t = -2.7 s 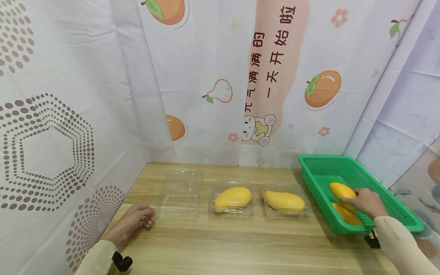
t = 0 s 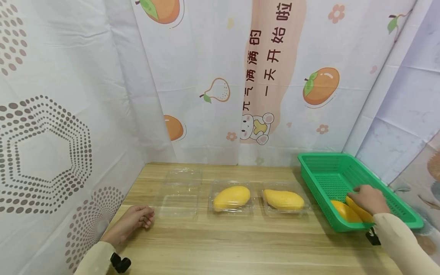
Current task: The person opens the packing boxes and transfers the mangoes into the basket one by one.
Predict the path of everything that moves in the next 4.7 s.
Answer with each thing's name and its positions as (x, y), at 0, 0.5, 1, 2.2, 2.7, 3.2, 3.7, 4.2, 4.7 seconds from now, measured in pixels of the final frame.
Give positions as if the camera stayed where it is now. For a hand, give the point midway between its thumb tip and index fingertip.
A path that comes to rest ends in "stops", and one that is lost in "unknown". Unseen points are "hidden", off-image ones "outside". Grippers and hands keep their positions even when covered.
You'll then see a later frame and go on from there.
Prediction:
left hand: (151, 214) (150, 213) (151, 212) (167, 218) (181, 221) (194, 220) (202, 217) (206, 215) (209, 215)
right hand: (353, 195) (329, 186) (312, 189) (281, 191) (271, 193) (262, 195) (251, 198) (237, 202) (224, 205)

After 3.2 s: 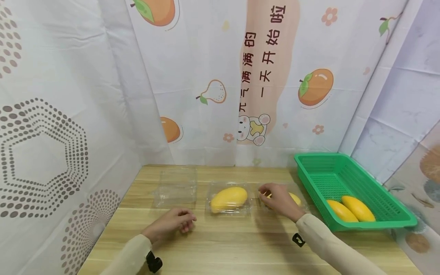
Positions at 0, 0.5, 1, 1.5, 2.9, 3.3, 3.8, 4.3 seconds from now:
left hand: (192, 222) (200, 219) (203, 217) (206, 216) stops
right hand: (259, 195) (249, 198) (234, 202) (222, 205) (211, 209) (210, 209) (209, 208) (206, 213)

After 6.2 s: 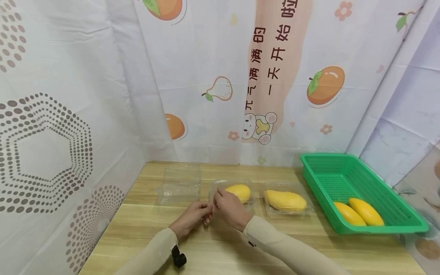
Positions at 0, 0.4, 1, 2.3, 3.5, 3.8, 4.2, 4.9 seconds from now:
right hand: (213, 207) (214, 210) (228, 209) (247, 166) (253, 177) (253, 179) (251, 180) (244, 180)

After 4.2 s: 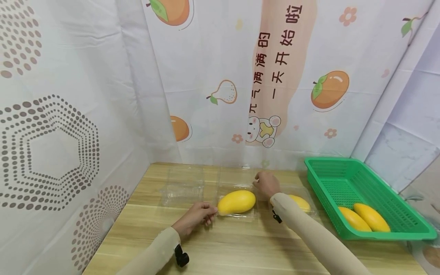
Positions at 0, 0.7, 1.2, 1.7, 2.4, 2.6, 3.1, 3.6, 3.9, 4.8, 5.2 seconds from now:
yellow mango: (236, 202) (236, 202) (236, 202) (234, 201) (234, 201) (234, 202) (234, 202) (234, 197) (236, 195) (242, 189) (247, 188)
right hand: (254, 183) (247, 183) (240, 196) (241, 201) (238, 204) (238, 203) (238, 203) (240, 199) (242, 197) (250, 192) (254, 189)

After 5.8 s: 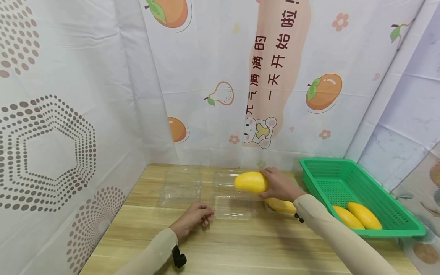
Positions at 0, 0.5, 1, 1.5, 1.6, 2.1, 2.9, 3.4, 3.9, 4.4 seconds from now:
yellow mango: (252, 182) (257, 180) (263, 178) (272, 177) (274, 176) (281, 175) (294, 175) (301, 174) (311, 175) (323, 178)
right hand: (258, 185) (263, 185) (270, 183) (279, 182) (281, 182) (288, 181) (301, 180) (307, 181) (317, 182) (329, 187)

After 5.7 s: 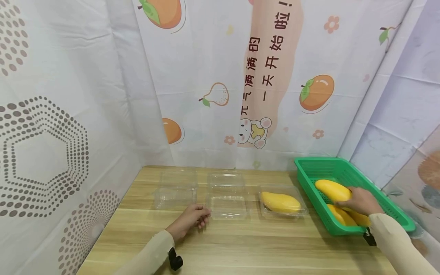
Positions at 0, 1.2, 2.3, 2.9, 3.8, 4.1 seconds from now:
left hand: (208, 216) (208, 216) (207, 215) (207, 212) (211, 213) (219, 216)
right hand: (342, 202) (342, 199) (319, 192) (301, 196) (284, 203) (279, 206)

